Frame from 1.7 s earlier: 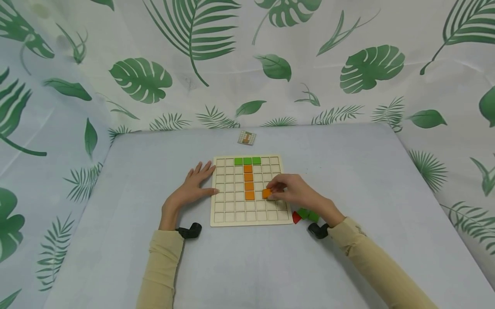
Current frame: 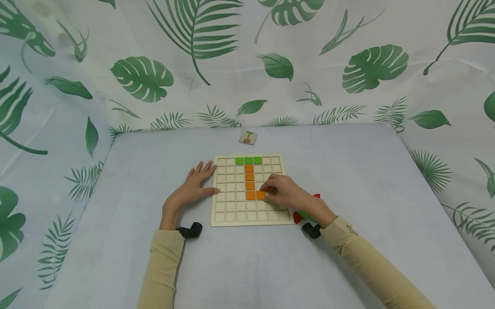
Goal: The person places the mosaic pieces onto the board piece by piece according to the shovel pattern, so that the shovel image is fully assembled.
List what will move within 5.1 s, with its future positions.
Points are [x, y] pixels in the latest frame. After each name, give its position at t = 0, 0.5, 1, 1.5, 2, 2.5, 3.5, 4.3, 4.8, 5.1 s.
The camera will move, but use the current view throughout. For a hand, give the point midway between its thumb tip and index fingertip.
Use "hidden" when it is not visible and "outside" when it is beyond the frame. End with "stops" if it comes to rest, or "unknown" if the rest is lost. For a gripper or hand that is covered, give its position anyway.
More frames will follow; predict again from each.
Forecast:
right hand: [271, 196] [271, 196] [271, 196] [274, 197] [282, 200] [293, 199] [311, 195] [308, 193] [306, 189] [304, 189]

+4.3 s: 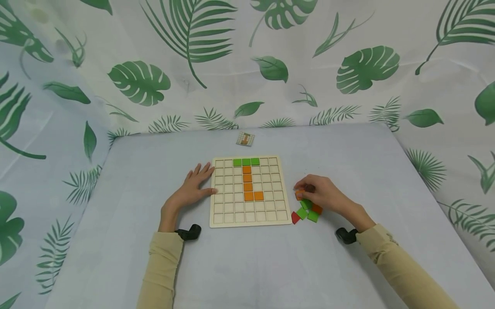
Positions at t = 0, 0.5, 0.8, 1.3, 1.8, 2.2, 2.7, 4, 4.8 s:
orange square tile: [299, 194] [296, 193] [292, 193] [287, 192] [281, 192] [275, 193] [268, 193] [256, 194] [246, 196]
right hand: [305, 192] [303, 189] [301, 189] [296, 191] [291, 192] [285, 193] [278, 194] [265, 195] [256, 196]

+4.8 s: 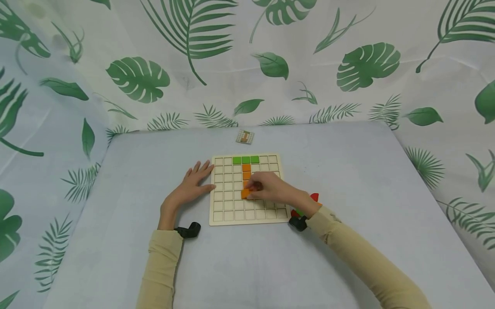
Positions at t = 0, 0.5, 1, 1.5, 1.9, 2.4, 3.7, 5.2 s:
right hand: [255, 194] [250, 194] [248, 195] [249, 195] [251, 195] [257, 191] [290, 191] [319, 205]

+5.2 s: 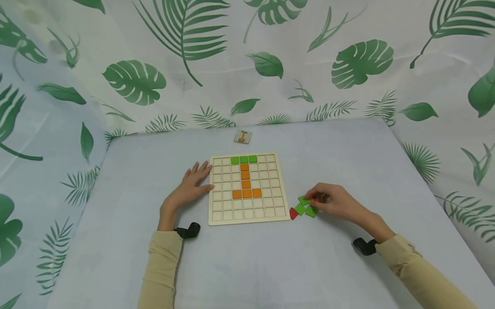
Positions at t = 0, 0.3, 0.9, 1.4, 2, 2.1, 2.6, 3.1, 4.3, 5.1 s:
orange square tile: [316, 208] [316, 203] [316, 202] [316, 200] [310, 200] [309, 200] [300, 196] [290, 195] [265, 197] [252, 201]
right hand: [317, 202] [320, 203] [322, 202] [320, 202] [318, 194] [316, 194] [309, 193] [300, 195] [275, 197] [262, 202]

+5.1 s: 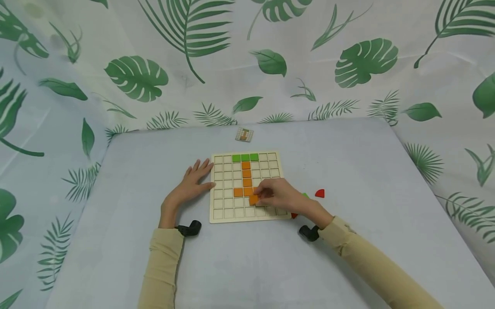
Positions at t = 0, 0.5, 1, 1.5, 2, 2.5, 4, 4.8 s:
right hand: [264, 201] [259, 202] [258, 202] [257, 202] [258, 201] [266, 194] [290, 180] [306, 183]

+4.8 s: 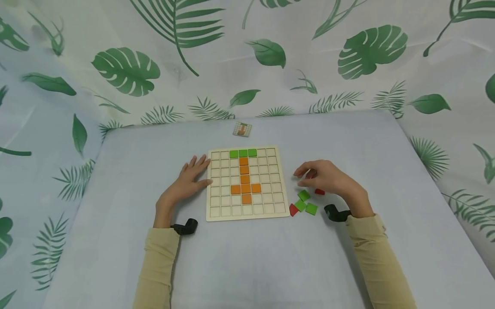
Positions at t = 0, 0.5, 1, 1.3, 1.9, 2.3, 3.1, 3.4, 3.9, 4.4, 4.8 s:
green square tile: [304, 196] [304, 196] [303, 195] [304, 195] [305, 196] [303, 190] [294, 189] [287, 187] [280, 188] [270, 190] [264, 194]
right hand: [306, 181] [311, 190] [311, 196] [312, 195] [312, 196] [309, 188] [302, 183] [298, 184] [291, 187] [282, 188] [275, 194]

